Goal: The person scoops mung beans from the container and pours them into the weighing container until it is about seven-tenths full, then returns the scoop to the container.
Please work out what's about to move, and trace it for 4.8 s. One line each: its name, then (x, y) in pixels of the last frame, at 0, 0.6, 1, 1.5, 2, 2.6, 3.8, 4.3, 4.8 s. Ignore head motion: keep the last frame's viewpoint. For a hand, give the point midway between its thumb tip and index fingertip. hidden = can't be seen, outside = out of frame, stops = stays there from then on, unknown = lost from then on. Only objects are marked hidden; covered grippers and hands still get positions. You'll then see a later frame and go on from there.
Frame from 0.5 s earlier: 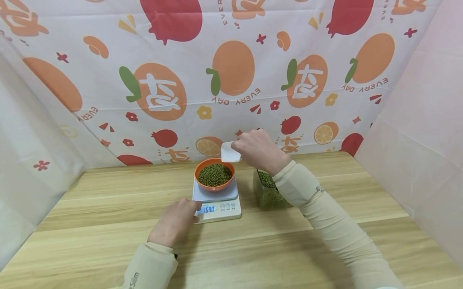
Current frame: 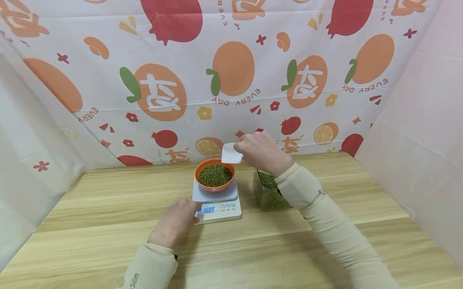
white plastic scoop: (232, 153) (238, 152) (242, 152) (247, 149) (255, 151) (261, 152) (272, 158) (275, 164) (277, 170)
right hand: (230, 152) (236, 155) (240, 158) (246, 157) (254, 156) (263, 155) (273, 158) (277, 162) (276, 165)

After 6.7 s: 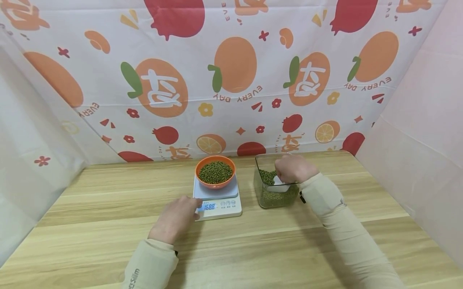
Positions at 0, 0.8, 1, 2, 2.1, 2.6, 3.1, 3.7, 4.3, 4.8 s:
white plastic scoop: (279, 185) (272, 185) (272, 185) (271, 180) (271, 179) (272, 177) (273, 174) (273, 170) (274, 167) (275, 162)
right hand: (277, 176) (268, 181) (267, 183) (268, 181) (268, 181) (269, 179) (272, 178) (274, 176) (277, 173) (279, 172)

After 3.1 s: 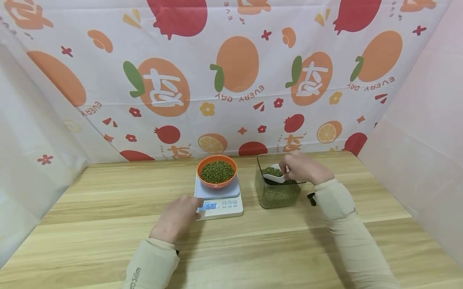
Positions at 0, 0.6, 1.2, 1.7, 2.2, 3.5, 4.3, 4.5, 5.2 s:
white plastic scoop: (274, 173) (275, 170) (276, 167) (277, 162) (276, 157) (258, 153) (248, 151) (245, 150) (238, 152)
right hand: (273, 178) (275, 176) (279, 173) (281, 172) (279, 167) (261, 162) (250, 159) (248, 158) (239, 157)

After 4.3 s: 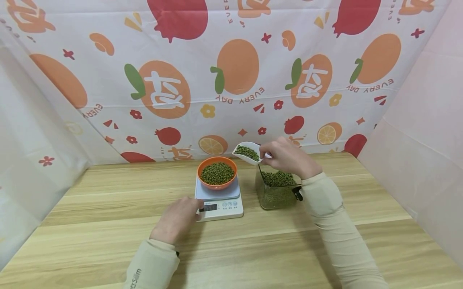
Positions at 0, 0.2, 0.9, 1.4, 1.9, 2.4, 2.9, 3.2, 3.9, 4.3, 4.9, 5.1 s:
white plastic scoop: (248, 153) (246, 152) (238, 154) (235, 154) (229, 157) (228, 161) (227, 162) (230, 163) (233, 158) (233, 159) (237, 154) (241, 154)
right hand: (250, 161) (248, 160) (239, 159) (236, 159) (229, 160) (227, 160) (225, 157) (231, 155) (231, 149) (230, 151) (237, 153) (241, 153)

